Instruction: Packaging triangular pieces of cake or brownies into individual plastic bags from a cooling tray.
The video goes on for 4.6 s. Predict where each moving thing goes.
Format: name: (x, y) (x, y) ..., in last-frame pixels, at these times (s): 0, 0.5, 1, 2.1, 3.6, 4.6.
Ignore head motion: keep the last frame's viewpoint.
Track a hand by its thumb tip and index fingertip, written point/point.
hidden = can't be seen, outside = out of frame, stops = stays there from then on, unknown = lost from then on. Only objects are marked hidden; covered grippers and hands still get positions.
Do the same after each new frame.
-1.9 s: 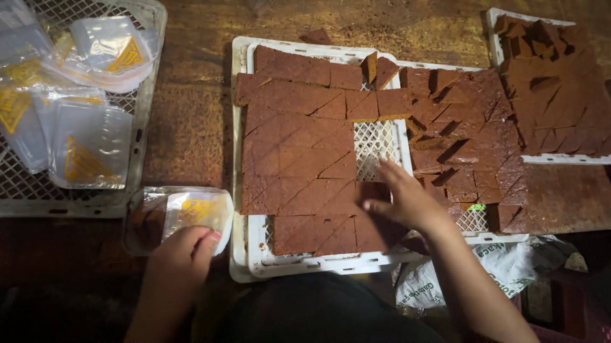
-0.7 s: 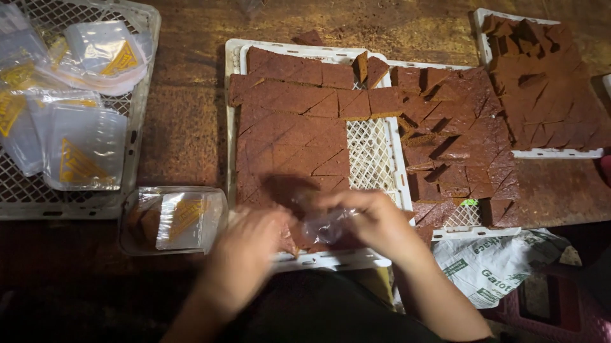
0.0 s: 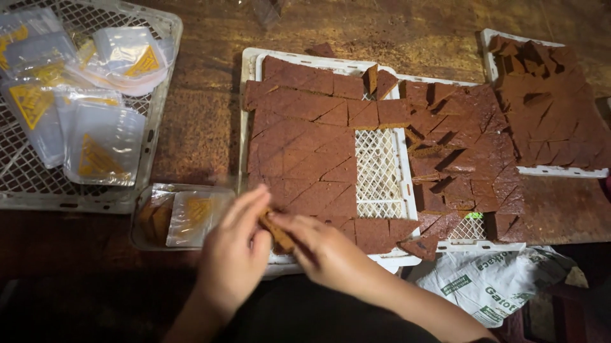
triangular brown cake piece: (344, 172) (342, 169) (271, 207) hidden hidden hidden
clear bag with yellow label: (193, 219) (198, 211) (241, 196) hidden hidden hidden
clear bag with yellow label: hidden hidden (190, 214) (252, 196) hidden hidden
clear bag with yellow label: hidden hidden hidden (193, 215) (319, 118) hidden
clear bag with yellow label: hidden hidden hidden hidden (196, 213) (243, 189)
left hand: (255, 230)/(267, 195) (226, 231)/(218, 238) (253, 234)/(266, 193) (252, 235)/(266, 195) (226, 234)/(228, 213) (258, 230)/(272, 196)
right hand: (289, 246)/(271, 217) (347, 159)/(360, 159) (291, 222)/(276, 209) (327, 226)/(309, 216) (357, 185)/(350, 155) (298, 237)/(283, 228)

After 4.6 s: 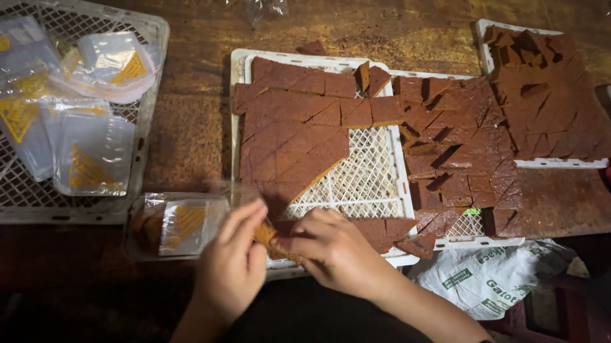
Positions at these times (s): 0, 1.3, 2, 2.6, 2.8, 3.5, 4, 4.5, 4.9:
clear bag with yellow label: (186, 227) (298, 248) hidden hidden hidden hidden hidden hidden hidden
triangular brown cake piece: hidden hidden (315, 209) (304, 232) (304, 231) hidden hidden hidden hidden
triangular brown cake piece: hidden hidden hidden hidden hidden (327, 238) (283, 244) (295, 19) hidden
clear bag with yellow label: hidden hidden hidden hidden hidden (188, 226) (240, 218) (292, 32) hidden
triangular brown cake piece: hidden hidden hidden hidden hidden hidden hidden (329, 259) (324, 214)
clear bag with yellow label: hidden hidden hidden hidden hidden hidden (186, 229) (187, 227) (212, 223)
left hand: (251, 243)/(264, 208) (287, 275)/(310, 258) (214, 247)/(209, 243) (194, 245)/(201, 233) (205, 242)/(210, 229) (208, 254)/(211, 254) (239, 248)/(250, 211) (206, 250)/(219, 232) (225, 241)/(236, 220)
right hand: (290, 250)/(275, 242) (313, 242)/(278, 230) (306, 221)/(321, 193) (304, 235)/(302, 224) (309, 233)/(301, 224) (342, 203)/(361, 162) (310, 255)/(298, 246) (336, 230)/(350, 187) (316, 229)/(333, 189)

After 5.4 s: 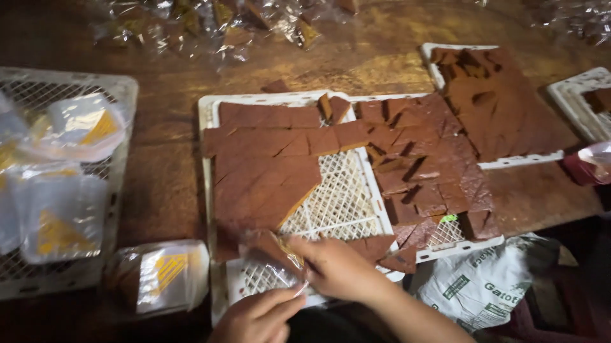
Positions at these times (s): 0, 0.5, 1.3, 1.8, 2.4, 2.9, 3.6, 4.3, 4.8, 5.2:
triangular brown cake piece: (382, 246) (385, 247) (323, 281) hidden hidden hidden hidden hidden hidden hidden
clear bag with yellow label: (168, 276) (176, 262) (310, 286) hidden hidden hidden hidden hidden hidden hidden
triangular brown cake piece: hidden hidden (355, 213) (340, 195) (289, 187) hidden hidden hidden hidden hidden
clear bag with yellow label: hidden hidden (169, 271) (171, 263) (279, 167) hidden hidden hidden hidden hidden
triangular brown cake piece: hidden (357, 254) (357, 254) (357, 254) (357, 254) (327, 245) (300, 264) hidden hidden hidden
clear bag with yellow label: hidden hidden hidden hidden (169, 271) (173, 266) (300, 262) hidden hidden hidden
triangular brown cake piece: hidden (345, 262) (345, 262) (345, 262) (345, 262) (345, 262) (312, 265) (266, 270) (279, 195) hidden
clear bag with yellow label: hidden hidden hidden hidden hidden hidden (164, 278) (220, 262) (281, 197) hidden
left hand: (281, 315)/(303, 301) (175, 282)/(189, 280) (249, 288)/(261, 273) (187, 285)/(190, 276) (200, 289)/(198, 268) (197, 288)/(200, 280) (236, 279)/(230, 254) (229, 288)/(243, 251) (218, 281)/(217, 270) (191, 289)/(198, 293)
right hand: (313, 270)/(279, 249) (379, 276)/(380, 230) (318, 281)/(304, 284) (345, 209)/(343, 183) (359, 241)/(350, 205) (325, 228)/(324, 238) (326, 253)/(287, 238) (284, 280)/(260, 272) (324, 217)/(294, 180) (289, 179)/(304, 165)

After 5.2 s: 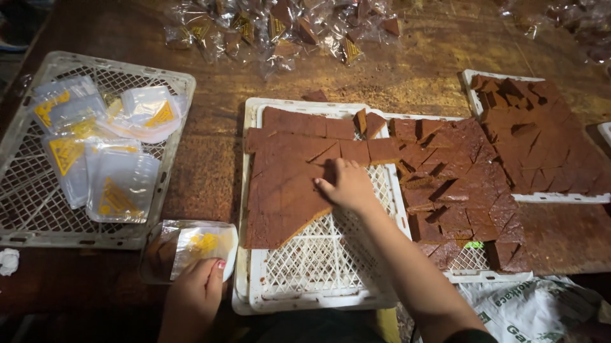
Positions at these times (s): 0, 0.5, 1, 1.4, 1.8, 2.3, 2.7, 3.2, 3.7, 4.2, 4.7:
triangular brown cake piece: (331, 173) (358, 190) (353, 203) (278, 249) (318, 231) hidden hidden hidden hidden hidden hidden
clear bag with yellow label: (202, 250) (202, 244) (203, 246) (252, 233) (327, 237) hidden hidden hidden hidden hidden hidden
triangular brown cake piece: hidden (356, 223) (356, 223) (356, 223) (360, 226) (365, 231) (302, 232) hidden hidden hidden hidden
clear bag with yellow label: hidden hidden hidden (200, 250) (200, 247) (204, 245) (293, 231) hidden hidden hidden hidden
triangular brown cake piece: hidden (308, 218) (308, 218) (308, 218) (308, 218) (308, 218) (304, 217) (299, 216) (280, 243) hidden hidden
clear bag with yellow label: hidden hidden hidden hidden hidden hidden (204, 248) (202, 242) (248, 228) hidden hidden
triangular brown cake piece: hidden (332, 225) (332, 225) (332, 225) (332, 225) (332, 225) (332, 225) (332, 225) (332, 225) (332, 225) (305, 238)
clear bag with yellow label: hidden hidden hidden hidden hidden hidden hidden hidden (196, 250) (202, 246) (244, 240)
left hand: (218, 267)/(222, 272) (227, 262)/(232, 257) (231, 265)/(236, 259) (267, 268)/(276, 233) (245, 253)/(235, 234) (227, 257)/(235, 239) (303, 284)/(325, 257) (223, 260)/(224, 261) (256, 262)/(266, 222) (217, 266)/(216, 278) (243, 267)/(252, 235)
right hand: (316, 180)/(331, 169) (372, 182)/(373, 173) (358, 212)/(348, 204) (300, 270)/(275, 251) (355, 224)/(334, 221) (358, 249)/(373, 194) (307, 269)/(311, 271) (303, 231)/(289, 209) (313, 269)/(281, 246) (355, 207)/(348, 204) (325, 255)/(311, 246)

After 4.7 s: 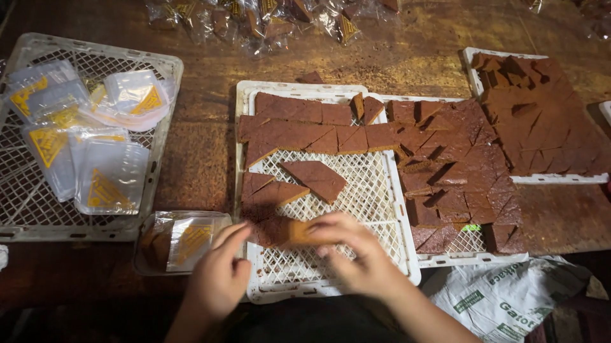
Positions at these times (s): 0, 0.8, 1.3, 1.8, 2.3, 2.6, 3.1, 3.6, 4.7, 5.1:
triangular brown cake piece: (285, 231) (282, 235) (277, 246) hidden hidden hidden hidden hidden hidden hidden
clear bag with yellow label: (191, 244) (199, 235) (241, 208) hidden hidden hidden hidden hidden hidden hidden
triangular brown cake piece: (257, 236) (257, 236) (273, 248) (291, 262) (265, 250) (296, 225) hidden hidden hidden hidden
clear bag with yellow label: hidden hidden (193, 246) (198, 237) (228, 227) (297, 218) hidden hidden hidden hidden
triangular brown cake piece: hidden (287, 193) (287, 193) (287, 193) (287, 193) (280, 200) (270, 212) (271, 223) hidden hidden
clear bag with yellow label: hidden hidden hidden hidden (184, 249) (193, 243) (201, 238) (260, 228) hidden hidden
triangular brown cake piece: hidden hidden hidden hidden hidden hidden hidden hidden (288, 236) (315, 258)
clear bag with yellow label: hidden hidden hidden hidden hidden hidden hidden (185, 246) (242, 245) (310, 265)
left hand: (240, 260)/(248, 227) (201, 254)/(211, 238) (264, 253)/(281, 217) (223, 257)/(218, 258) (244, 249)/(259, 217) (245, 247)/(243, 235) (215, 254)/(217, 251) (270, 268)/(293, 240) (259, 265)/(275, 246) (267, 273)/(285, 259)
right hand: (322, 248)/(308, 240) (289, 245)/(295, 239) (285, 266)/(267, 234) (317, 267)/(275, 267) (276, 262)/(261, 252) (322, 216)/(291, 197) (257, 226)/(260, 216) (279, 237)/(287, 232) (308, 230)/(292, 222) (330, 243)/(293, 232)

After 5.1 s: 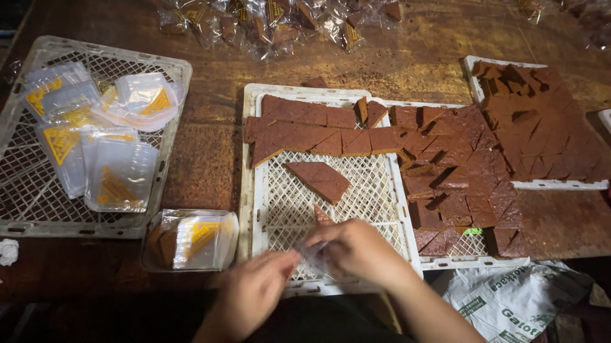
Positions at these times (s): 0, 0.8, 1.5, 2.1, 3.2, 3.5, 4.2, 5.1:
triangular brown cake piece: (323, 217) (279, 239) hidden hidden hidden hidden hidden hidden
clear bag with yellow label: (202, 240) (239, 235) hidden hidden hidden hidden hidden hidden
triangular brown cake piece: (281, 275) (281, 275) (277, 277) (272, 219) hidden hidden hidden hidden
clear bag with yellow label: hidden (196, 243) (202, 234) (259, 216) hidden hidden hidden hidden
triangular brown cake piece: (302, 171) (302, 171) (302, 171) (302, 171) (302, 171) (302, 171) (291, 278) hidden
clear bag with yellow label: hidden hidden hidden (192, 238) (206, 233) (202, 231) (233, 225) hidden
square brown cake piece: (329, 183) (329, 183) (329, 183) (329, 183) (307, 167) stops
clear bag with yellow label: hidden hidden hidden hidden hidden hidden (192, 238) (204, 239)
left hand: (272, 271)/(290, 257) (257, 254)/(269, 222) (228, 252)/(224, 251) (282, 279)/(305, 246) (236, 231)/(250, 214) (222, 244)/(230, 215) (247, 252)/(261, 224) (231, 258)/(228, 261)
right hand: (335, 241)/(298, 230) (297, 247)/(281, 237) (276, 275)/(284, 239) (288, 229)/(288, 213) (299, 188)/(291, 177) (300, 214)/(308, 227) (294, 289)/(307, 281) (320, 160)/(329, 165)

